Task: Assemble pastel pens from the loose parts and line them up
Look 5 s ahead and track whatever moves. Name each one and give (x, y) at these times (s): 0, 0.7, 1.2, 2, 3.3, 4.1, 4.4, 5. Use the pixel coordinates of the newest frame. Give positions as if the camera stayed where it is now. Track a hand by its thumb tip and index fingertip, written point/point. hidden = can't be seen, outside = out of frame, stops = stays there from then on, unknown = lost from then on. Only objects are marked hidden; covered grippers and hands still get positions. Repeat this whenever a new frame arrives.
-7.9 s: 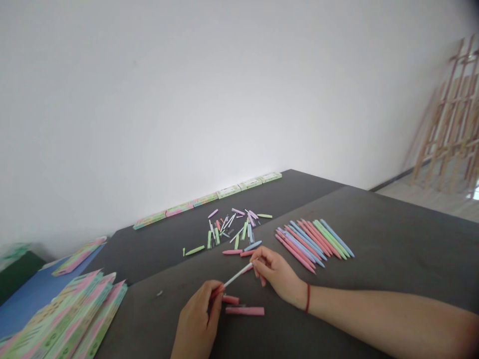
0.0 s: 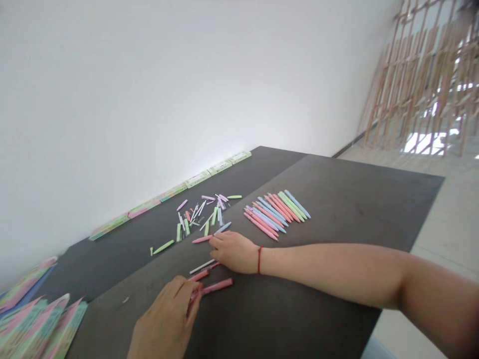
white pen refill: (202, 266) (198, 266) (198, 266) (198, 266) (169, 265) (171, 270) (167, 261) (173, 268)
left hand: (198, 292)/(200, 293) (176, 274)/(178, 277) (172, 272)/(181, 270) (174, 275)/(179, 271) (181, 275)/(187, 273) (176, 276)/(180, 273) (179, 276)/(183, 273) (179, 281)/(184, 282)
right hand: (215, 259)/(218, 259) (207, 261)/(206, 258) (214, 248)/(212, 248) (205, 253)/(206, 250) (175, 268)/(172, 268) (173, 269)/(163, 280) (168, 256)/(170, 269) (175, 289)/(175, 284)

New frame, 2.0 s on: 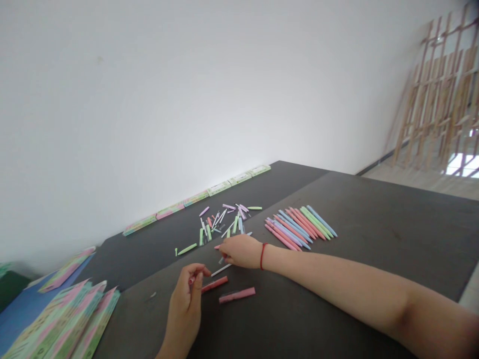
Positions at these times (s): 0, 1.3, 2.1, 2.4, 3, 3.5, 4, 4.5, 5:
white pen refill: (221, 269) (203, 263) (208, 266) (206, 257) (205, 266) (206, 254) (225, 242) (231, 248) (233, 245)
short pink pen barrel: (192, 281) hidden hidden hidden hidden hidden (175, 281) (179, 278) (173, 280)
left hand: (201, 275)/(204, 272) (206, 276)/(210, 276) (202, 276)/(204, 274) (204, 276)/(207, 275) (204, 281)/(208, 284) (201, 269)/(203, 272) (163, 269)/(169, 270) (170, 269)/(172, 272) (164, 272)/(166, 272)
right hand: (226, 258)/(227, 256) (204, 267)/(201, 267) (205, 267)/(197, 275) (202, 254)/(202, 267) (203, 288)/(202, 283) (203, 254)/(201, 266) (223, 249)/(236, 251) (232, 252)/(230, 248) (188, 286)/(192, 287)

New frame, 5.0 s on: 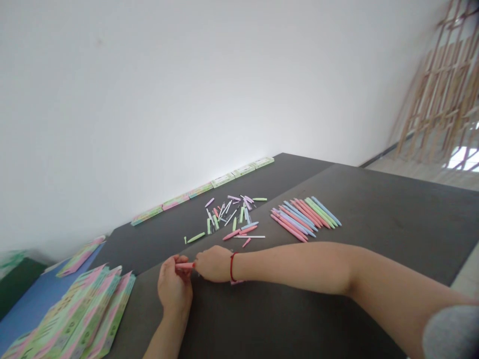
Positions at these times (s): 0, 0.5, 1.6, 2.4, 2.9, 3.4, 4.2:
short pink pen barrel: (185, 265) (199, 256) (213, 249) stops
coral pen barrel: (216, 254) (216, 254) (228, 263) (223, 257) (220, 260) (224, 262) (226, 262)
left hand: (176, 258)/(178, 258) (195, 253)/(194, 254) (228, 267)/(227, 262) (223, 263)/(224, 258) (224, 264)/(226, 260) (228, 265)/(230, 262) (230, 267)/(228, 260)
right hand: (199, 271)/(202, 271) (250, 261)/(247, 259) (252, 237)/(251, 236) (245, 244)/(247, 242) (245, 243)/(245, 240) (246, 242)/(246, 239) (272, 216)/(275, 215)

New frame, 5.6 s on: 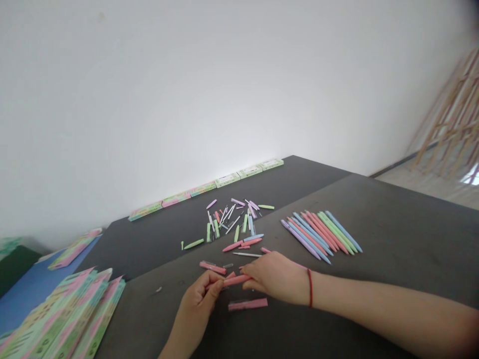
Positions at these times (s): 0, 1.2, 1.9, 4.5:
assembled coral pen: (238, 280) (226, 280) (222, 295) (222, 298)
left hand: (223, 279)/(224, 291) (201, 274)/(208, 278) (179, 281)/(186, 298) (200, 279)/(202, 296)
right hand: (246, 283)/(249, 281) (238, 299)/(244, 284) (235, 301)/(233, 315) (232, 315)/(238, 331)

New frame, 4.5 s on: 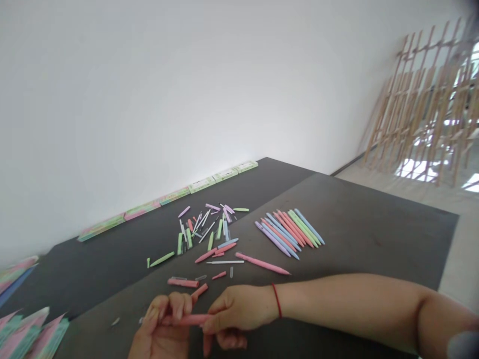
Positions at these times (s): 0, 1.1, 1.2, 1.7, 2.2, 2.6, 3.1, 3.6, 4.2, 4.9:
assembled coral pen: (189, 320) (260, 239) (255, 237) (266, 246) stops
assembled pink pen: (263, 263) (263, 263) (258, 263) (225, 319) (220, 307) (211, 301) (211, 321) (211, 310) (219, 303) (223, 300)
left hand: (163, 303)/(165, 322) (174, 303)/(175, 279) (180, 302)/(183, 279) (202, 304)/(199, 280) (203, 320)/(212, 310) (199, 313)/(210, 304) (209, 316)/(219, 327) (209, 308)/(214, 317) (205, 311)/(210, 303) (209, 310)/(213, 308)
right hand: (202, 336)/(210, 352) (268, 249)/(268, 241) (260, 253)/(264, 243) (218, 320)/(237, 329) (231, 313)/(238, 328) (225, 298)/(227, 293) (218, 319)/(225, 317) (217, 305)/(223, 304) (220, 308)/(232, 295) (224, 302)/(231, 295)

